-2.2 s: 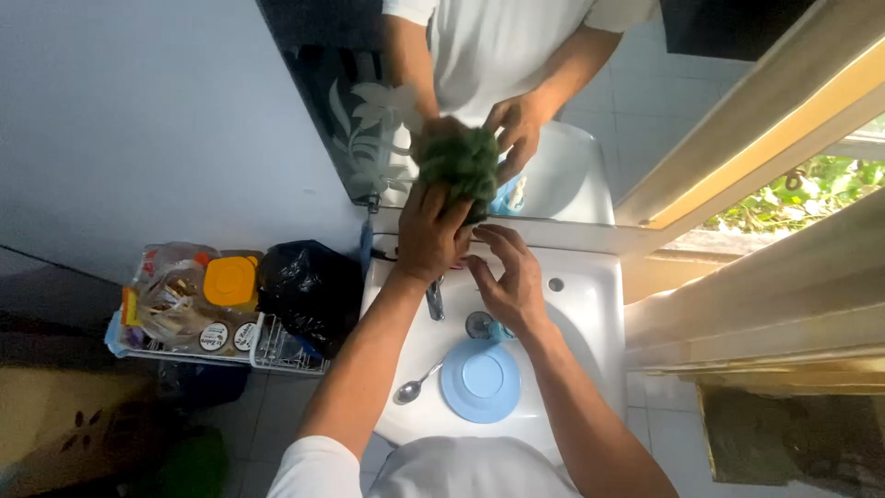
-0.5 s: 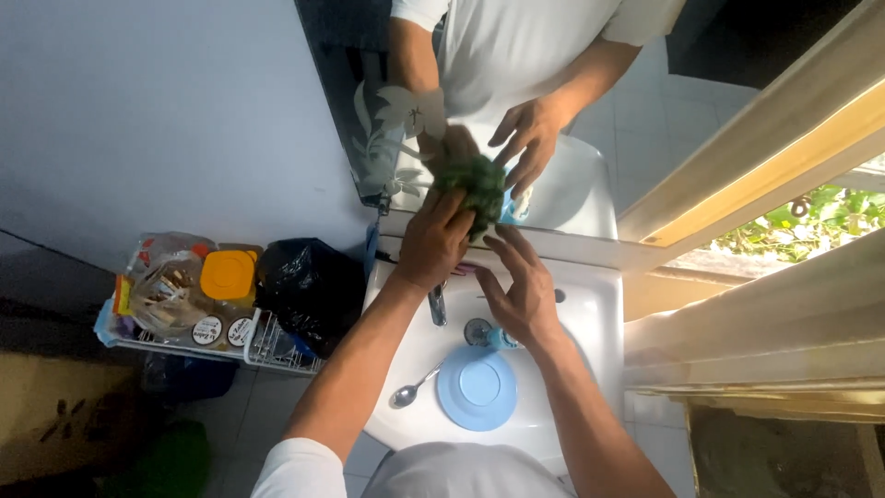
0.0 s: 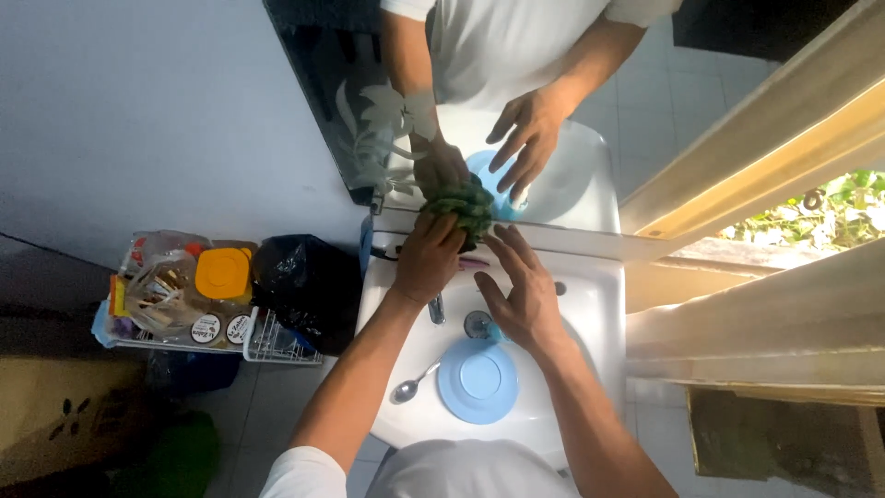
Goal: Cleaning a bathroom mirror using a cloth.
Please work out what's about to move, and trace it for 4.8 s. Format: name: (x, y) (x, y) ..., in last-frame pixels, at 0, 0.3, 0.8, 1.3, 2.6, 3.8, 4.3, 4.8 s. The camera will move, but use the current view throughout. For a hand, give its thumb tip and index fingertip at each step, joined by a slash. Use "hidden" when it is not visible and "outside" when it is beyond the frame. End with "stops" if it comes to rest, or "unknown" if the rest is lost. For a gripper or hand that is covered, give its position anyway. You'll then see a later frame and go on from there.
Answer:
green cloth: (460, 217) (480, 160) (462, 193) (466, 218) (472, 218) (486, 172) (473, 168) (475, 189)
left hand: (457, 247)/(460, 231) (476, 207)/(483, 182) (459, 235)/(464, 208) (462, 251)/(467, 231) (469, 254)/(474, 232) (489, 217)/(488, 189) (476, 206)/(474, 182) (481, 225)/(481, 200)
right hand: (480, 281)/(485, 237) (479, 282)/(484, 239) (480, 283)/(484, 245) (484, 287)/(486, 246) (486, 285)/(491, 242) (504, 263)/(523, 207) (507, 264)/(521, 210) (499, 270)/(509, 220)

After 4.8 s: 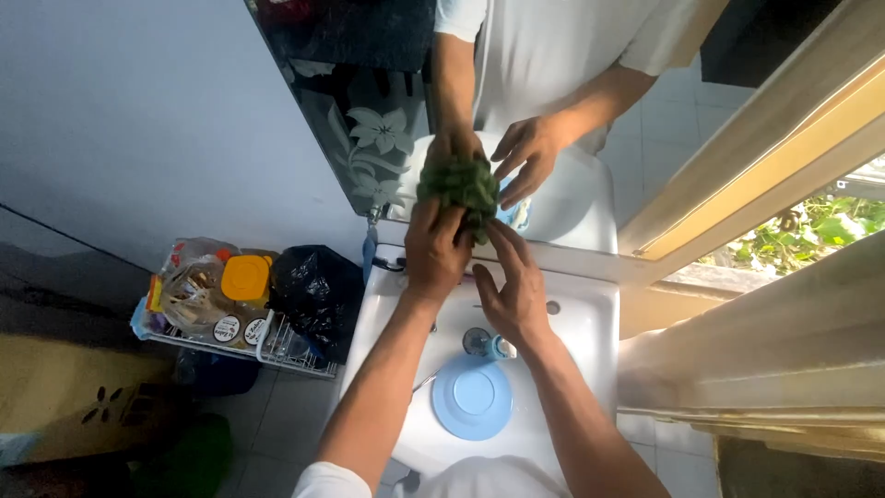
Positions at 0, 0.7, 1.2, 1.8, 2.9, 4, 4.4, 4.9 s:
green cloth: (460, 194) (463, 186) (471, 208) (488, 226) (459, 141) (432, 149) (440, 173) (452, 106)
left hand: (466, 228)/(465, 204) (465, 221)/(464, 197) (471, 243)/(475, 221) (488, 265)/(496, 239) (454, 186)/(463, 160) (437, 198)/(441, 167) (441, 218)/(449, 196) (456, 153)/(461, 122)
right hand: (479, 270)/(489, 223) (492, 264)/(510, 213) (488, 260)/(511, 208) (496, 272)/(521, 222) (472, 235)/(494, 170) (442, 236)/(454, 179) (461, 254)/(473, 193) (483, 251)/(501, 193)

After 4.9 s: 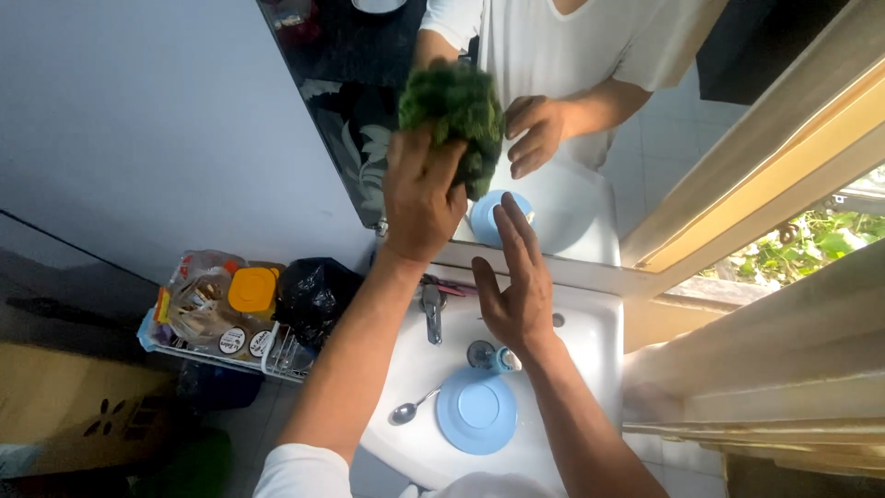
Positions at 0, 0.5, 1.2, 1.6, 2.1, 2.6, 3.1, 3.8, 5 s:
green cloth: (452, 122) (476, 208) (477, 232) (486, 194) (488, 188) (480, 227) (477, 238) (488, 231) (497, 143)
left hand: (456, 166)/(461, 136) (472, 254)/(482, 229) (477, 264)/(485, 244) (481, 228)/(491, 204) (481, 232)/(492, 203) (477, 258)/(487, 238) (473, 271)/(481, 249) (480, 269)/(492, 245) (500, 190)/(505, 158)
right hand: (482, 259)/(499, 204) (489, 278)/(501, 225) (485, 290)/(496, 245) (492, 273)/(507, 226) (494, 267)/(510, 221) (485, 289)/(494, 248) (486, 283)/(500, 241) (499, 282)/(514, 241) (512, 265)/(528, 223)

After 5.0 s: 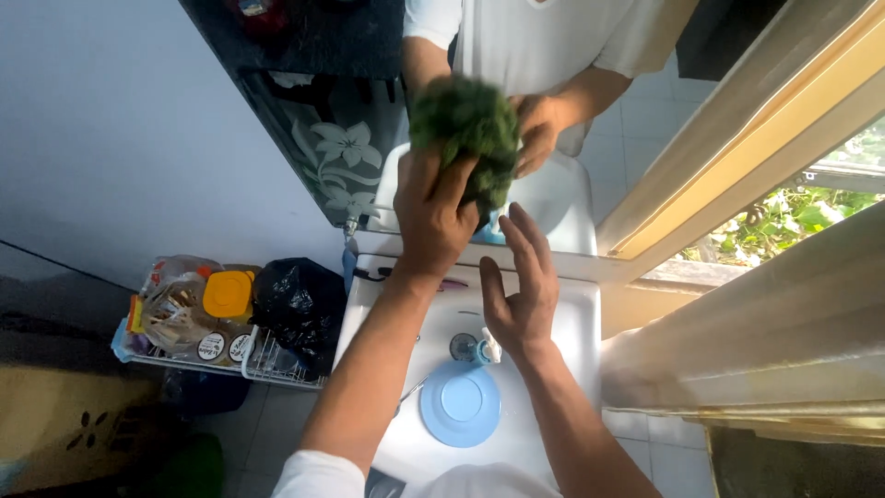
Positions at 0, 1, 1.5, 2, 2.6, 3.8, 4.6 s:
green cloth: (467, 136) (461, 218) (472, 153) (476, 209) (472, 232) (475, 165) (475, 137)
left hand: (474, 184)/(476, 151) (466, 257)/(465, 241) (473, 205)/(478, 172) (470, 247)/(481, 224) (466, 268)/(477, 245) (479, 212)/(484, 176) (478, 191)/(480, 150)
right hand: (490, 260)/(503, 217) (471, 272)/(481, 232) (494, 262)/(515, 216) (486, 276)/(498, 235) (485, 283)/(495, 241) (497, 260)/(514, 214) (486, 255)/(500, 205)

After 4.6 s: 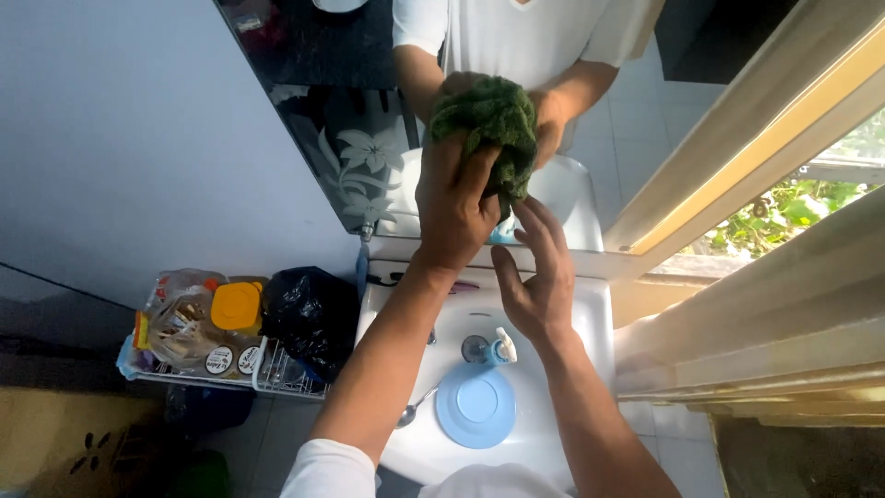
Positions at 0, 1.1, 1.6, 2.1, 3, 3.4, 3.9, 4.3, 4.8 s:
green cloth: (488, 136) (466, 233) (477, 230) (485, 212) (489, 221) (503, 220) (518, 178) (506, 233) (514, 228)
left hand: (491, 187)/(494, 148) (464, 261)/(466, 236) (473, 261)/(476, 242) (486, 249)/(490, 225) (495, 254)/(495, 232) (505, 257)/(509, 232) (525, 223)/(529, 190) (508, 264)/(514, 243) (517, 262)/(519, 242)
right hand: (501, 249)/(516, 199) (488, 278)/(494, 239) (496, 273)/(503, 235) (502, 268)/(515, 226) (503, 269)/(518, 233) (510, 268)/(523, 236) (523, 241)/(541, 205) (508, 279)/(519, 252) (514, 271)/(526, 244)

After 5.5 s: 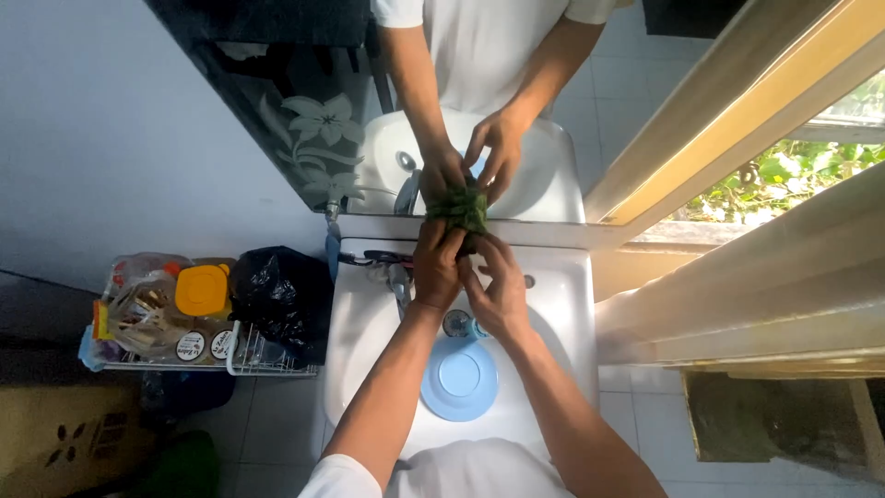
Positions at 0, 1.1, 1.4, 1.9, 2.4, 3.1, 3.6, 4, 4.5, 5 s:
green cloth: (459, 217) (450, 148) (463, 218) (482, 147) (479, 202) (449, 218) (436, 197) (441, 172) (454, 215) (481, 172)
left hand: (466, 247)/(467, 226) (465, 193)/(462, 168) (465, 253)/(467, 239) (491, 207)/(492, 172) (487, 237)/(486, 220) (447, 248)/(451, 229) (438, 232)/(434, 210) (441, 208)/(441, 186) (450, 245)/(454, 226) (490, 219)/(489, 189)
right hand: (464, 264)/(471, 236) (460, 239)/(477, 191) (462, 267)/(474, 239) (487, 237)/(506, 191) (479, 253)/(489, 226) (462, 265)/(473, 230) (473, 250)/(478, 217) (478, 247)/(484, 215) (488, 248)/(497, 218) (498, 240)/(512, 201)

